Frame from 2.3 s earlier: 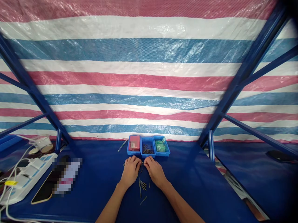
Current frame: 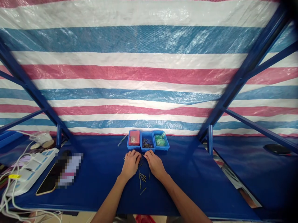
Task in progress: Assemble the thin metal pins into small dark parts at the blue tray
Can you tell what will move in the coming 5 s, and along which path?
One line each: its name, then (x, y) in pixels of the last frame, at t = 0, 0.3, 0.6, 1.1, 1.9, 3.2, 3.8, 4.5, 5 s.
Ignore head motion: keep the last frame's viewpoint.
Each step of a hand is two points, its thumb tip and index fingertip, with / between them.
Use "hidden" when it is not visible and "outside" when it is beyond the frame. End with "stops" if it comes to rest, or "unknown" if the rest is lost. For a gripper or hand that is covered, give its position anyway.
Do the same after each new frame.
thin metal pin with dark part: (143, 155) (145, 155) (145, 155) (147, 153) (147, 152) (149, 149) (151, 148) hidden hidden
right hand: (146, 155)/(145, 158) (148, 154)/(146, 155) (147, 154)/(146, 155) (147, 152)/(146, 153) (149, 152)/(146, 153) (150, 150)/(149, 152) (151, 148)/(151, 155) (141, 160)/(143, 160) (144, 158)/(144, 161)

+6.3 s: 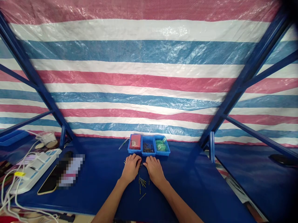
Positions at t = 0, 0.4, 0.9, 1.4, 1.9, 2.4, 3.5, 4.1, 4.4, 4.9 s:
thin metal pin with dark part: (142, 164) (142, 163) (146, 160) (146, 159) (145, 159) (144, 162) (146, 156) stops
right hand: (145, 161)/(146, 163) (145, 161)/(146, 162) (148, 158)/(148, 162) (149, 159)/(146, 162) (150, 163)/(145, 161) (150, 161)/(145, 163) (150, 157)/(145, 156) (147, 159)/(148, 161) (149, 157)/(145, 157) (148, 157)/(146, 159)

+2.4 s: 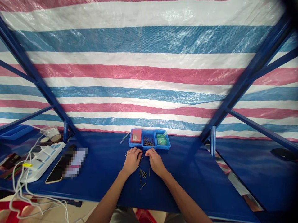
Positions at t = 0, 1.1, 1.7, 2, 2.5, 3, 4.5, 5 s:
thin metal pin with dark part: (145, 155) (147, 150) (147, 154) (148, 150) (147, 151) (147, 151) (155, 146) hidden
right hand: (150, 154)/(146, 156) (150, 151)/(146, 150) (147, 152)/(149, 155) (149, 150)/(146, 151) (149, 151)/(147, 152) (149, 151)/(147, 152) (155, 146)/(156, 153) (144, 161)/(149, 159)

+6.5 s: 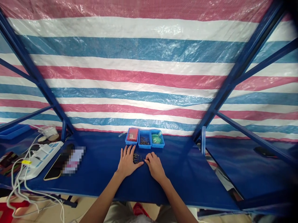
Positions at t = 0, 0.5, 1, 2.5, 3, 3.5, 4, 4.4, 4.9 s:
thin metal pin with dark part: hidden hidden (142, 158) (143, 159) (141, 159) (145, 159) (145, 159) (147, 157) (148, 155)
left hand: (142, 161)/(136, 145) (139, 158)/(139, 150) (137, 157)/(141, 154) (139, 160)/(141, 159) (136, 158)/(139, 158) (139, 159)/(138, 159) (138, 158)/(138, 159) (139, 158)/(137, 161) (139, 159)/(137, 161)

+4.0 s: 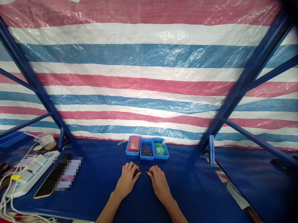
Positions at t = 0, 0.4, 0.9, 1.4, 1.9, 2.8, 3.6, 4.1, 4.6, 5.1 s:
bunch of thin metal pins: (136, 173) (136, 174) (136, 173) (137, 172) (137, 172) (135, 170) (136, 171) (137, 167) hidden hidden
thin metal pin with dark part: (147, 172) (149, 169) (151, 168) (150, 170) (153, 166) (149, 162) (148, 163) (150, 160) (151, 158) (150, 162)
left hand: (139, 171)/(139, 172) (140, 171)/(138, 175) (141, 172)/(138, 175) (139, 171)/(140, 173) (140, 172)/(139, 167) (136, 169)/(139, 168) (141, 171)/(136, 163) (139, 165)/(140, 165) stops
right hand: (150, 171)/(150, 176) (153, 169)/(150, 172) (154, 168)/(151, 172) (153, 170)/(153, 173) (154, 165)/(152, 167) (150, 161)/(149, 164) (148, 162)/(149, 165) (151, 160)/(149, 162) (153, 159)/(149, 159) (151, 161)/(151, 164)

